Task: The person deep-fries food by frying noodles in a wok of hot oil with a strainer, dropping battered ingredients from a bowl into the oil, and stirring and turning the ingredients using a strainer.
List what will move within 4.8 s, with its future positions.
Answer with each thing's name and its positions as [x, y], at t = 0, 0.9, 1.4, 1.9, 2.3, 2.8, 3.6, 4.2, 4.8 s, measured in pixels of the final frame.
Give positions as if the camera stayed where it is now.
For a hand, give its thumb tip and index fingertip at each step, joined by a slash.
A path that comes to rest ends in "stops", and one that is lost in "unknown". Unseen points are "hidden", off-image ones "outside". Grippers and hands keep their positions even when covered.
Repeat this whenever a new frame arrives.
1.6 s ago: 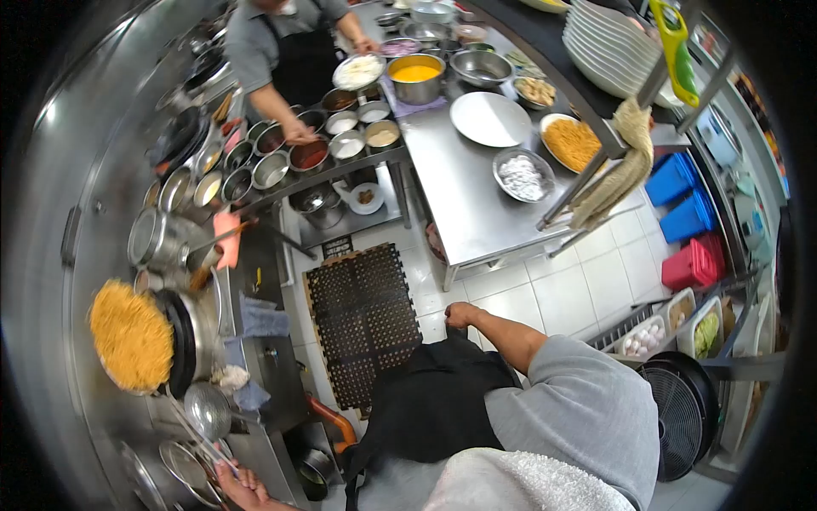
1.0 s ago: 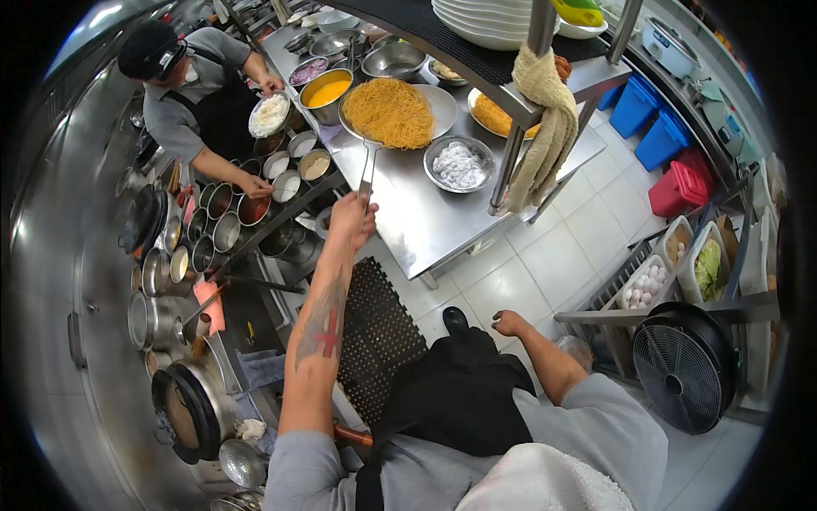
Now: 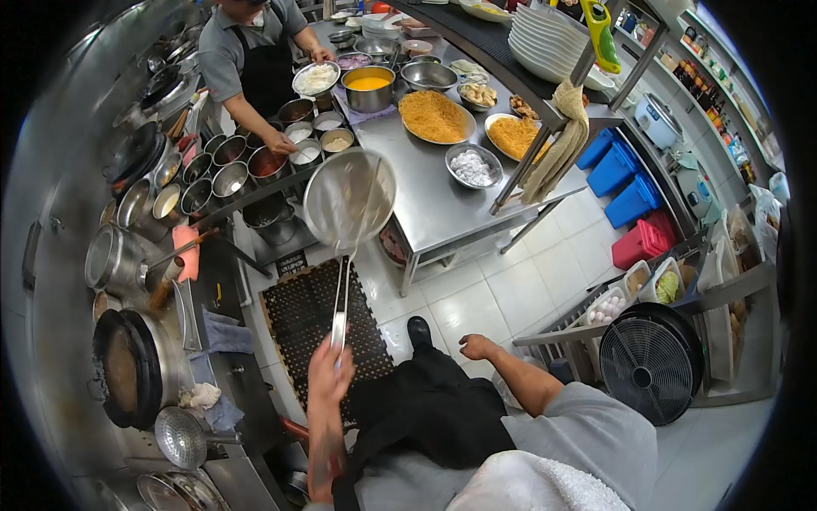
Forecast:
wire mesh strainer with metal handle: [349, 204] [91, 407] [110, 347] [92, 409] [114, 405] [110, 353] [105, 262] [151, 498] [168, 508]
metal tongs with black grips: hidden hidden outside outside outside outside outside outside [296, 388]
left hand: [338, 344]/[345, 330] [114, 438]/[115, 439] [124, 386]/[125, 381] [113, 444]/[115, 443] [118, 436]/[122, 436] [123, 401]/[125, 399] [101, 306]/[99, 306] outside outside
right hand: [463, 349]/[462, 343] [326, 312]/[321, 310] [302, 253]/[305, 254] [300, 270]/[302, 267] [285, 273]/[288, 273] [293, 270]/[297, 269] [302, 273]/[305, 272] [250, 305]/[255, 307] [284, 356]/[283, 352]

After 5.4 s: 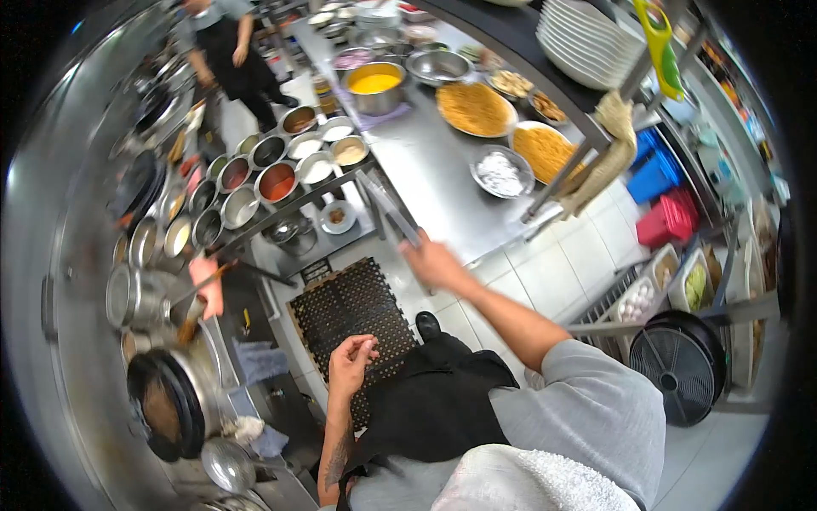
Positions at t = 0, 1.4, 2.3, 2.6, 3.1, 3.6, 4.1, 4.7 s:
shallow floury steel bowl: [502, 171] [144, 400] [142, 467] [136, 455] [146, 449] [131, 439] [136, 448] [146, 454]
metal tongs with black grips: [389, 211] [216, 313] [95, 387] [61, 363] [102, 388] [138, 403] [139, 395] [94, 379]
white battered food strips: [499, 174] [146, 402] [110, 472] [95, 462] [92, 444] [114, 423] [128, 443] [99, 444]
left hand: [373, 341]/[377, 337] [174, 403]/[180, 402] [161, 470]/[163, 466] [155, 459]/[157, 455] [164, 455]/[168, 452] [156, 454]/[160, 452] [156, 455]/[159, 452] [164, 458]/[166, 455]
right hand: [411, 251]/[424, 245] [181, 343]/[176, 328] [81, 424]/[77, 416] [62, 417]/[58, 408] [45, 400]/[43, 391] [104, 394]/[104, 393] [109, 396]/[106, 389] [81, 400]/[78, 391]

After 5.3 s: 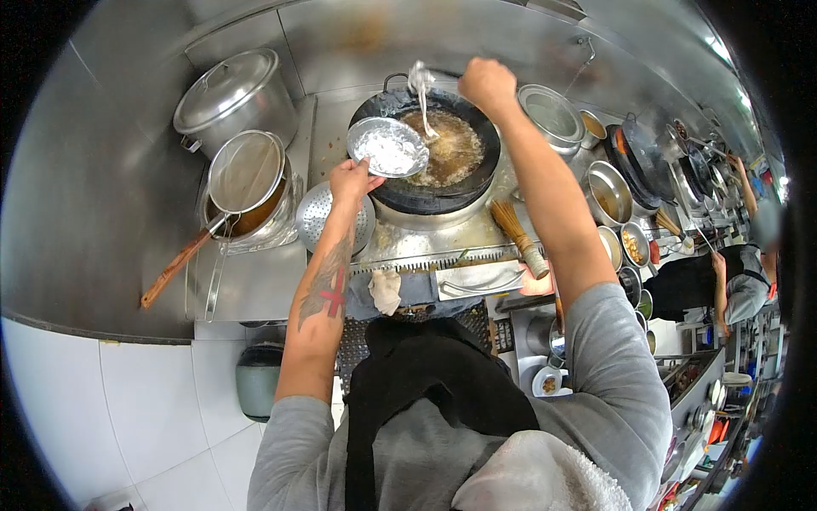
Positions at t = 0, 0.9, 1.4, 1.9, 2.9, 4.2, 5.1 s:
shallow floury steel bowl: [387, 147] [387, 152] [379, 149] [387, 156] [368, 128] [357, 147] [480, 132]
metal tongs with black grips: [444, 73] [468, 75] [465, 51] [432, 106] [483, 104] [458, 104] [576, 140]
white battered food strips: [420, 96] [410, 95] [432, 80] [425, 138] [443, 123] [433, 147] [433, 147]
left hand: [367, 159]/[371, 165] [373, 158]/[370, 169] [364, 158]/[363, 169] [369, 164]/[369, 176] [353, 138]/[348, 150] [337, 165]/[335, 178] [461, 135]/[457, 143]
right hand: [470, 81]/[475, 78] [497, 88]/[517, 88] [489, 65]/[505, 67] [457, 109]/[457, 105] [502, 115]/[506, 114] [475, 107]/[478, 106] [575, 153]/[574, 155]

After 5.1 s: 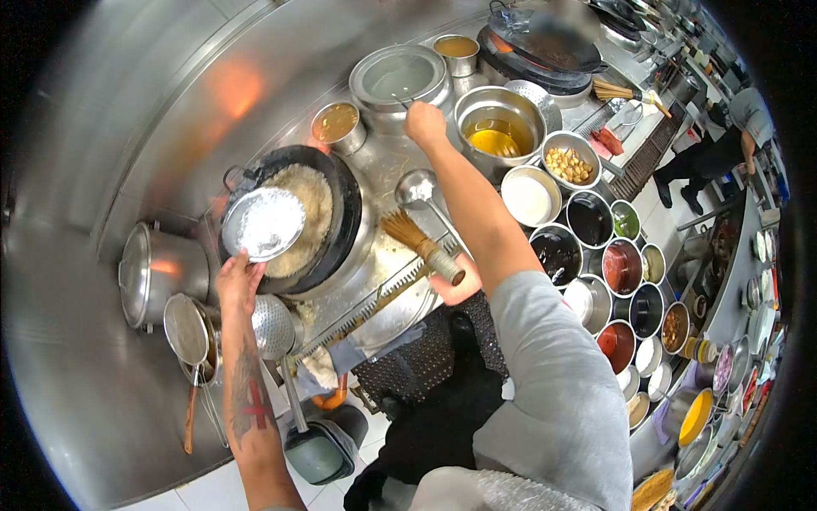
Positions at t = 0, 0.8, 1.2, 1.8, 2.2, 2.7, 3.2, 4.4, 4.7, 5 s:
wire mesh strainer with metal handle: [186, 332] [186, 332] [186, 332] [186, 332] [186, 332] [186, 332] [186, 332] [186, 332] [176, 338] [210, 229]
shallow floury steel bowl: [263, 224] [267, 215] [235, 305] [270, 503] outside [299, 474] [545, 510] outside stops
metal tongs with black grips: [403, 103] [408, 81] [379, 193] [221, 448] [209, 430] hidden hidden [207, 419] [207, 419] hidden
left hand: [244, 250]/[248, 256] [243, 246]/[248, 254] [230, 335]/[236, 332] outside outside [284, 488]/[287, 489] outside [213, 437]/[209, 434] [219, 435]/[219, 431] [215, 376]/[216, 364]
right hand: [411, 120]/[415, 120] [420, 105]/[421, 104] [388, 218]/[399, 209] [256, 440]/[262, 434] [229, 424]/[237, 422] [396, 485]/[407, 474] outside [440, 504]/[451, 495] outside/[506, 507] outside

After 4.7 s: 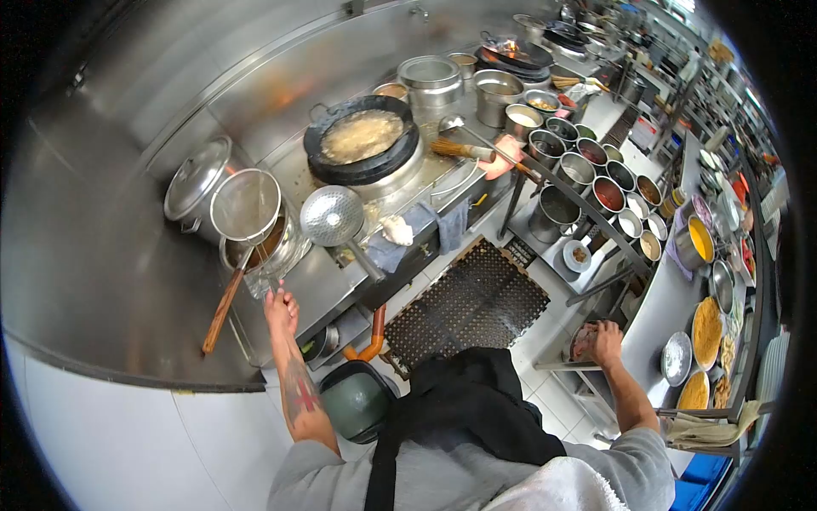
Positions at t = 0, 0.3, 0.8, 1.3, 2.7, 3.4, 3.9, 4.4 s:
wire mesh strainer with metal handle: [245, 208] [310, 124] [353, 110] [314, 124] [314, 123] [339, 148] [310, 127] [313, 134]
left hand: [280, 285]/[282, 279] [305, 205]/[306, 201] [337, 155]/[335, 152] [307, 157]/[303, 162] [313, 165]/[316, 167] [327, 165]/[331, 164] [303, 161]/[305, 161] [326, 161]/[327, 165]
right hand: [588, 342]/[598, 325] [605, 346]/[616, 337] [608, 345]/[615, 340] [600, 340]/[607, 334] [606, 337]/[613, 330] stops

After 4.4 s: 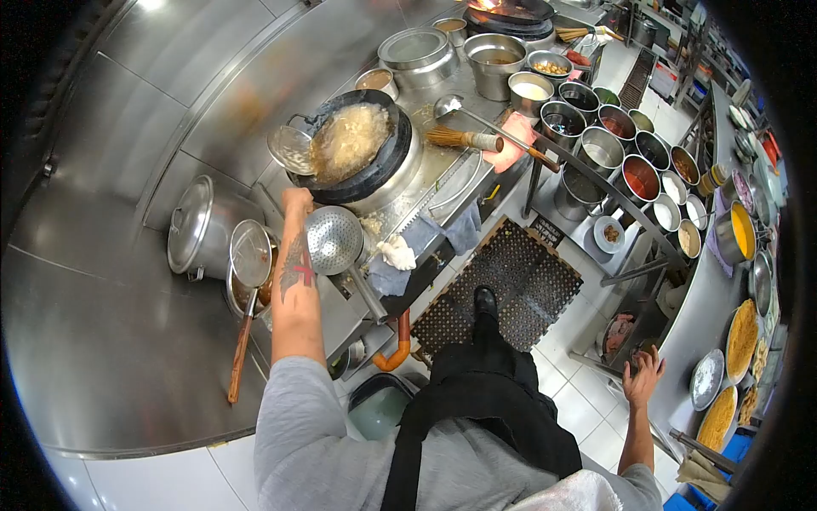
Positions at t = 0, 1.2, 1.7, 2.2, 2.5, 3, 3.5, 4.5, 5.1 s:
wire mesh strainer with metal handle: [292, 152] [398, 45] [426, 35] [361, 72] [332, 114] [316, 112] [333, 119] [368, 87] [408, 84]
white battered food strips: [350, 139] [350, 139] [350, 139] [350, 139] [350, 139] [345, 145] [337, 151] [343, 144] [343, 144]
long steel ladle with wooden grip: [495, 129] [497, 120] [510, 112] [480, 101] [480, 101] hidden hidden hidden hidden
left hand: [302, 193]/[305, 197] [371, 99]/[369, 96] [413, 80]/[409, 86] [457, 172]/[464, 175] [461, 309]/[463, 314] [480, 423]/[481, 428] [453, 376]/[456, 378] [467, 404]/[457, 407] [469, 398]/[465, 403]
right hand: [630, 365]/[637, 359] [543, 163]/[546, 148] [553, 154]/[557, 149] [429, 112]/[427, 114] [388, 129]/[396, 130] [392, 104]/[393, 104] [386, 104]/[388, 103] [421, 107]/[422, 110] [452, 90]/[452, 90]

